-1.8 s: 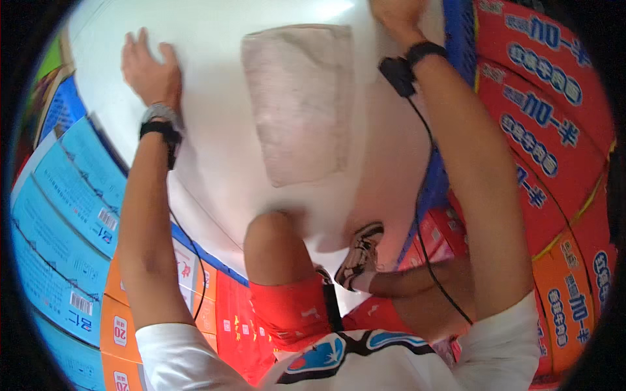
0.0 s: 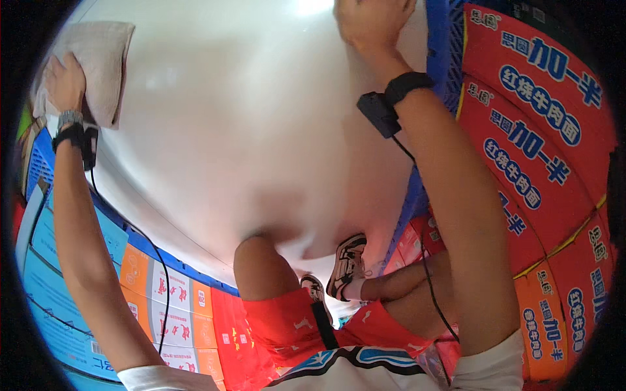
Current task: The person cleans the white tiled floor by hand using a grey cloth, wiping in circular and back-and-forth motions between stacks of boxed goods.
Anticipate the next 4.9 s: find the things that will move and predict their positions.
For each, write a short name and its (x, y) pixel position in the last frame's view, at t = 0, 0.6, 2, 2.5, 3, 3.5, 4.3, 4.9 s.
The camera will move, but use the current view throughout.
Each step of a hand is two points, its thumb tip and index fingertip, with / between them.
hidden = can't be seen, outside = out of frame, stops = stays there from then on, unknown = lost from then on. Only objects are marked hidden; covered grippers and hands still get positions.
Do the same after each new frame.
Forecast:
grey cloth: (90, 68) (143, 151) (131, 67) (159, 171) (247, 61) (254, 37) (254, 21) (295, 55)

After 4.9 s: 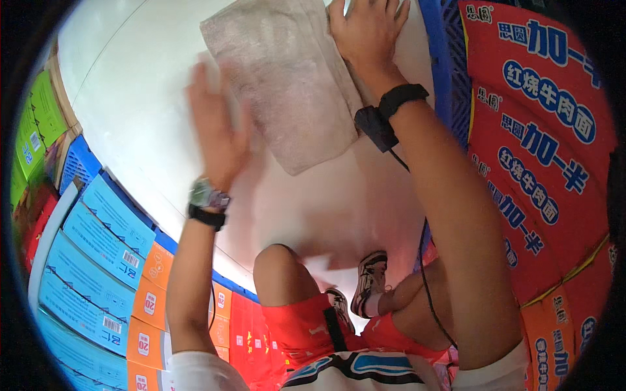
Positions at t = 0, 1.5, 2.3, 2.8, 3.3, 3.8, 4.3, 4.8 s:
grey cloth: (284, 78) (320, 145) outside outside outside (322, 5) (381, 154) outside
left hand: (242, 99)/(223, 61) (143, 120)/(119, 120) (145, 120)/(121, 118) (143, 120)/(123, 119) (144, 119)/(122, 119) (143, 122)/(119, 120) (141, 119)/(119, 118) (147, 116)/(121, 114)
right hand: outside (300, 139)/(295, 101) outside outside outside outside (358, 148)/(359, 113) outside

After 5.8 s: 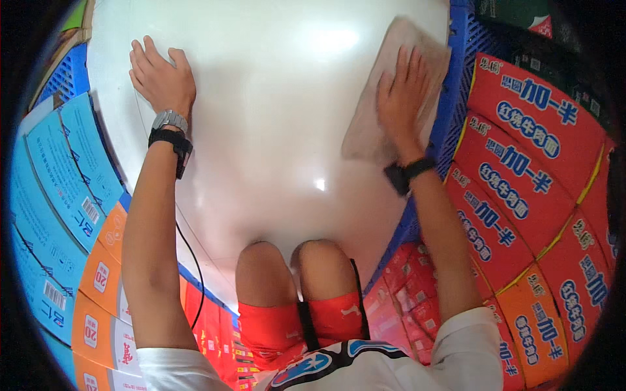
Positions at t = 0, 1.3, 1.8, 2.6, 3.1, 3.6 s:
grey cloth: (396, 93) (363, 9) (347, 182) outside outside (347, 167)
right hand: (381, 73)/(402, 44) outside (327, 193)/(329, 165) unknown

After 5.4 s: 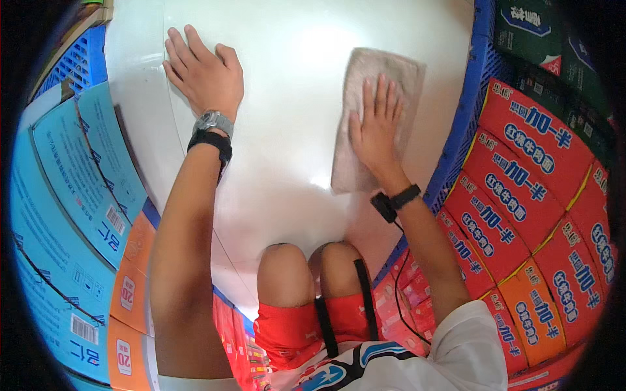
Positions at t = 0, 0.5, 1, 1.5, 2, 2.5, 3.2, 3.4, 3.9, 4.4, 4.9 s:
grey cloth: (377, 117) (329, 6) (398, 177) (425, 75) (427, 45) (329, 99) (304, 87) (304, 87) (299, 79) (262, 52) (261, 134)
left hand: (220, 43)/(189, 25) (231, 41)/(199, 19) (220, 44)/(191, 24) (220, 45)/(190, 25) (224, 44)/(193, 25) (223, 40)/(190, 25) (224, 44)/(194, 24) (226, 40)/(195, 22) (313, 117)/(320, 86) (257, 54)/(245, 22) (261, 145)/(255, 115)
right hand: (351, 111)/(368, 78) outside (382, 173)/(394, 149) (410, 59)/(421, 30) (426, 0)/outside (294, 96)/(304, 58) (418, 27)/(434, 9) stops

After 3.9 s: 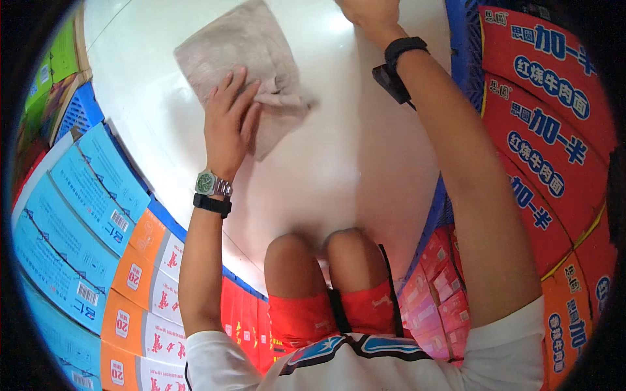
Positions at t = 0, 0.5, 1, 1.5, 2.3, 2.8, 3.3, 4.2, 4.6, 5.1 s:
grey cloth: (245, 73) (205, 62) (232, 132) (162, 13) (176, 32) (189, 2) (141, 17) (136, 6) (144, 87) (141, 42)
left hand: (260, 105)/(254, 74) (189, 69)/(170, 49) (230, 142)/(213, 117) outside (188, 32)/(165, 17) outside outside outside (179, 106)/(154, 98) (161, 28)/(140, 16)

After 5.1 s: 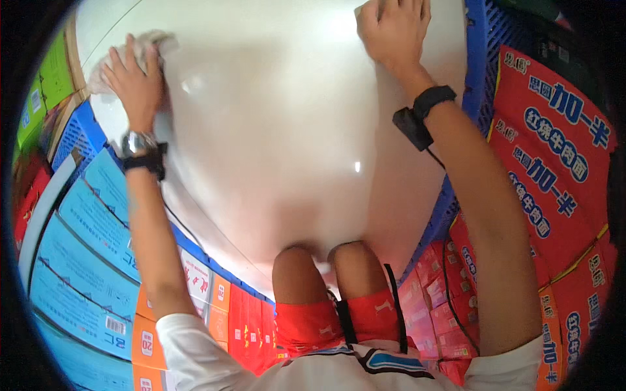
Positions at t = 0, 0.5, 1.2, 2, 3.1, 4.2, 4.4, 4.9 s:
grey cloth: (132, 61) (173, 127) (236, 204) (246, 41) hidden (262, 27) outside outside
right hand: (376, 3)/outside (374, 1)/outside outside (379, 5)/outside outside outside (362, 1)/outside (360, 4)/outside

